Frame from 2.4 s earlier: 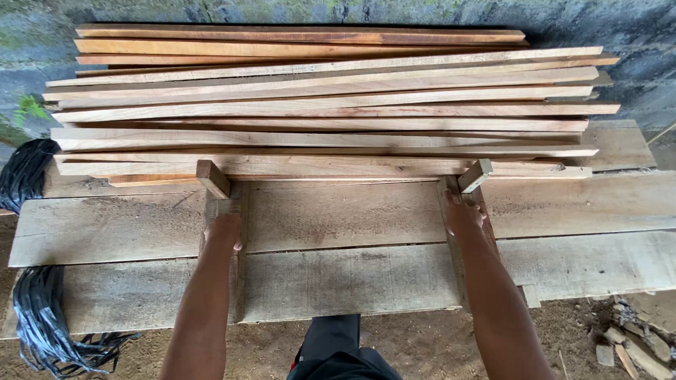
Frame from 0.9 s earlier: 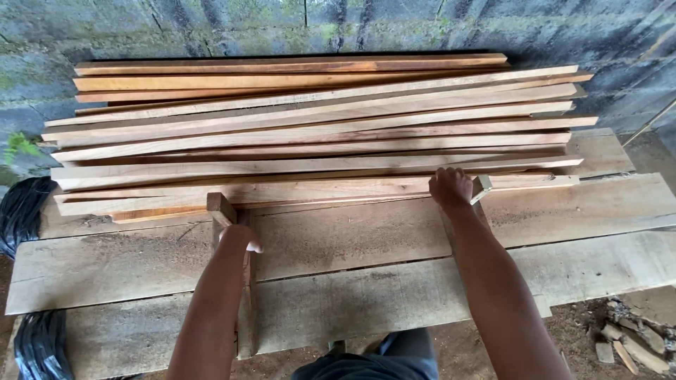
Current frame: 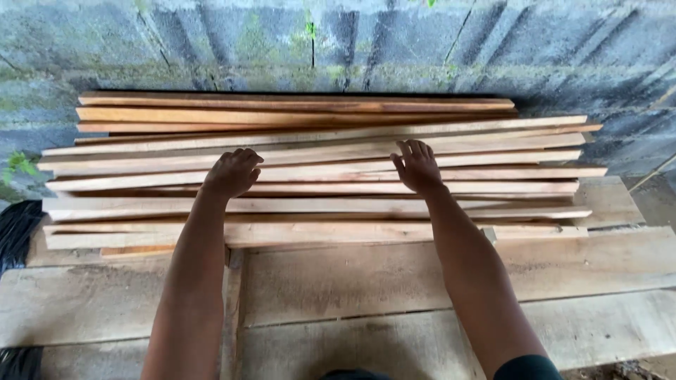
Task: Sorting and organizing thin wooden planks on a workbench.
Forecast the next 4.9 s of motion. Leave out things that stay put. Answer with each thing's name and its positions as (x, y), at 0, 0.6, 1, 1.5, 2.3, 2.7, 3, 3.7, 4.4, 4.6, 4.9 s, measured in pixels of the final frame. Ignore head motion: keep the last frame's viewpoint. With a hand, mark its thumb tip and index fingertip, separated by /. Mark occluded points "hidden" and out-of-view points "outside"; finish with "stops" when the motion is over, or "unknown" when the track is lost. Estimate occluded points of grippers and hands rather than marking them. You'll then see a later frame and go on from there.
pale tan wooden plank: (320, 135) (324, 135) (328, 141) (312, 143) (325, 208) (325, 208) (325, 208) (325, 207) (320, 173) (316, 195) (316, 195)
cream curved wooden plank: hidden hidden hidden (324, 162) (322, 145) (325, 156) (324, 163) (321, 168) stops
pinkish wooden plank with chipped end: (322, 230) (322, 230) (322, 230) (322, 230) (322, 230) (322, 230) (322, 230) (322, 230) (322, 230) (322, 230) (323, 213)
left hand: (256, 172)/(259, 163) (264, 154)/(259, 134) (266, 160)/(256, 141) (262, 154)/(250, 139) (263, 166)/(254, 142) (261, 165)/(258, 145) (265, 173)/(261, 158) (278, 217)/(273, 203) (261, 181)/(255, 174) (279, 192)/(274, 186) (279, 219)/(273, 206)
right hand: (393, 157)/(397, 142) (406, 141)/(416, 121) (408, 150)/(415, 128) (416, 156)/(421, 136) (416, 157)/(420, 132) (413, 162)/(420, 148) (414, 167)/(419, 152) (406, 211)/(413, 200) (403, 184)/(421, 170) (401, 180)/(415, 173) (394, 217)/(397, 206)

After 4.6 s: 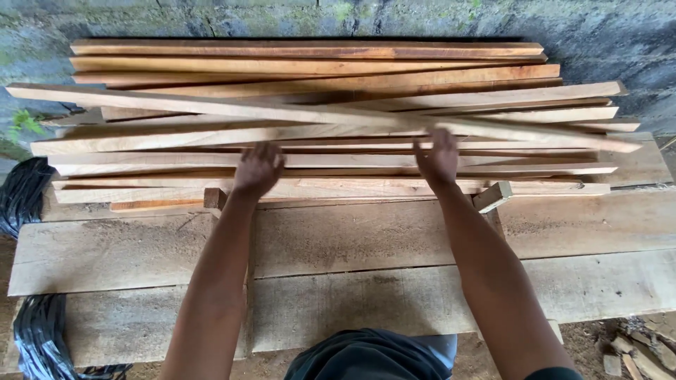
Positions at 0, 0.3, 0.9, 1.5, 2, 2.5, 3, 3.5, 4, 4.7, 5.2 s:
pale tan wooden plank: (322, 115) (322, 115) (322, 115) (322, 115) (322, 115) (322, 115) (322, 115) (322, 115) (318, 163) (323, 132) (313, 164)
pinkish wooden plank with chipped end: (327, 186) (328, 180) (316, 149) (308, 100) stops
pale straight wooden plank: hidden (330, 189) (330, 189) (330, 189) (322, 173) (363, 176) (358, 176) (338, 100) (349, 103) stops
left hand: (280, 156)/(274, 150) (281, 185)/(274, 171) (263, 155)/(258, 138) (290, 198)/(288, 170) (272, 173)/(275, 161) (284, 188)/(278, 165) (272, 187)/(271, 175) (236, 99)/(234, 84) (269, 175)/(273, 159) (285, 172)/(280, 146) (281, 188)/(276, 166)
right hand: (414, 144)/(430, 135) (404, 183)/(408, 172) (419, 153)/(424, 136) (397, 194)/(400, 178) (410, 185)/(412, 171) (414, 180)/(418, 169) (415, 178)/(417, 168) (446, 105)/(454, 98) (402, 173)/(403, 153) (401, 162)/(401, 146) (398, 183)/(405, 166)

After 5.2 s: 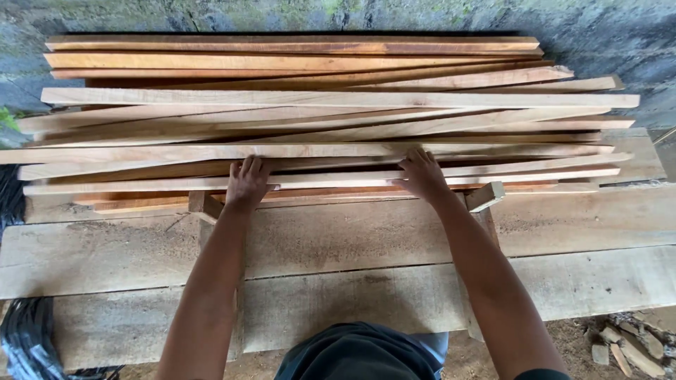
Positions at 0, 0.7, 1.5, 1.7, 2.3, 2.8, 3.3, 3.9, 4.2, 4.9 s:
pale tapered wooden plank: (325, 180) (319, 169) (318, 220) (313, 233) (324, 231) (330, 232) (320, 230) (321, 225) (328, 222) (317, 228)
left hand: (273, 188)/(267, 166) (266, 178)/(254, 163) (283, 235)/(261, 218) (288, 245)/(266, 230) (284, 235)/(272, 231) (339, 231)/(332, 227) (288, 225)/(275, 224) (286, 219)/(275, 225) (289, 212)/(279, 219) (326, 215)/(318, 229)
right hand: (393, 182)/(399, 165) (399, 170)/(405, 155) (404, 229)/(423, 211) (391, 236)/(405, 218) (383, 231)/(395, 221) (339, 229)/(345, 229) (390, 233)/(408, 220) (384, 226)/(406, 217) (380, 211)/(402, 218) (353, 222)/(366, 225)

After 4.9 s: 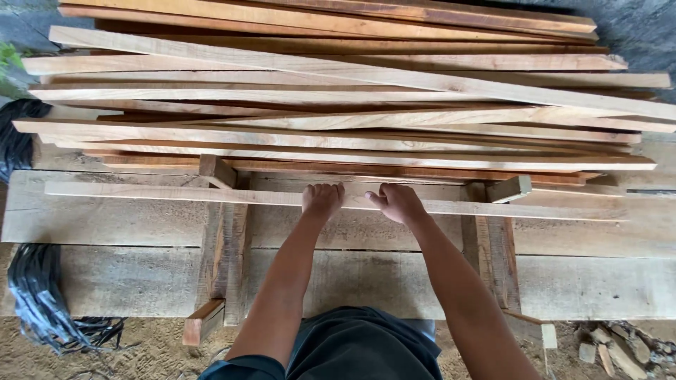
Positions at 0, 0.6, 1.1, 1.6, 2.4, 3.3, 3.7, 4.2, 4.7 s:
pinkish wooden plank with chipped end: (322, 63) (322, 63) (322, 63) (322, 63) (322, 63) (322, 63) (322, 63) (318, 43) (320, 42)
pale straight wooden plank: (364, 73) (364, 73) (364, 73) (364, 73) (364, 73) (364, 73) (356, 67) (350, 105) (350, 105)
pale tapered wooden plank: (333, 199) (345, 194) (346, 193) (335, 198) (329, 196) (333, 176) stops
left hand: (342, 187)/(333, 201) (279, 177)/(275, 183) (278, 178)/(275, 184) (278, 183)/(269, 181) (276, 191)/(270, 185) (255, 113)/(253, 106) (260, 78)/(257, 48) (273, 60)/(264, 55) (285, 89)/(279, 68)
right hand: (371, 197)/(383, 201) (424, 187)/(438, 203) (425, 188)/(436, 201) (424, 186)/(427, 189) (418, 194)/(423, 193) (435, 146)/(439, 131) (428, 107)/(433, 82) (427, 82)/(434, 64) (412, 102)/(421, 76)

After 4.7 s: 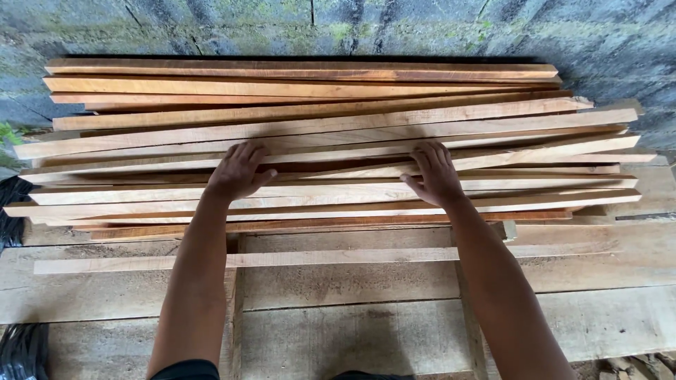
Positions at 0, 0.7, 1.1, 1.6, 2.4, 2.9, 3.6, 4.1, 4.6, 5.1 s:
pinkish wooden plank with chipped end: (306, 126) (315, 138) (326, 141) (317, 164) (306, 210) (314, 264) (321, 254) (323, 250) (327, 261) (326, 263)
left hand: (272, 173)/(265, 153) (263, 145)/(247, 135) (257, 157)/(246, 138) (249, 170)/(244, 152) (245, 211)/(238, 191) (272, 270)/(261, 251) (285, 266)/(270, 249) (333, 256)/(328, 237) (284, 270)/(268, 251) (290, 269)/(278, 256)
right hand: (403, 176)/(410, 153) (412, 137)/(424, 113) (419, 147)/(427, 124) (431, 163)/(436, 149) (447, 204)/(452, 188) (429, 260)/(444, 241) (407, 266)/(427, 248) (362, 258)/(367, 239) (414, 270)/(429, 255) (425, 245)/(430, 247)

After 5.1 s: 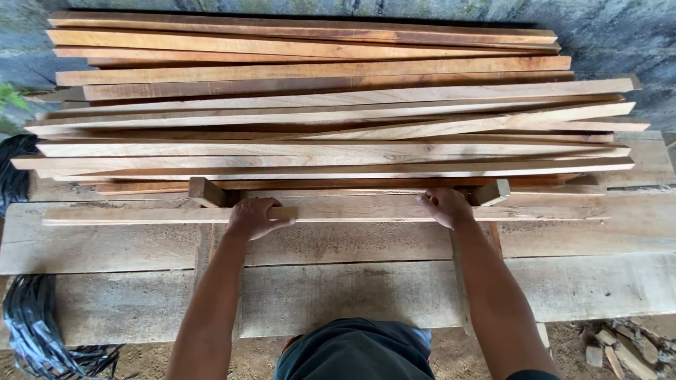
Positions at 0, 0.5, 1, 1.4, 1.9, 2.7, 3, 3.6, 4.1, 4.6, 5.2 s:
pale straight wooden plank: (335, 150) (335, 150) (335, 150) (335, 150) (335, 150) (334, 148) (329, 151) (332, 148) (340, 145) (331, 171) (337, 216)
thin cream wooden plank: (344, 172) (344, 172) (339, 174) (347, 173) (362, 171) (347, 169) stops
left hand: (290, 222)/(278, 211) (277, 200)/(269, 215) (267, 183)/(260, 172) (267, 185)/(256, 173) (264, 180)/(256, 169) (270, 153)/(259, 137) (271, 164)/(261, 146) (269, 153)/(264, 141) (253, 155)/(248, 136) (231, 176)/(224, 159) (242, 226)/(231, 209)
right hand: (421, 200)/(426, 203) (419, 200)/(431, 201) (399, 181)/(406, 168) (397, 178)/(405, 164) (398, 177)/(409, 162) (402, 155)/(415, 136) (399, 163)/(413, 146) (404, 149)/(412, 140) (400, 155)/(417, 136) (432, 175)/(447, 163) (419, 218)/(437, 201)

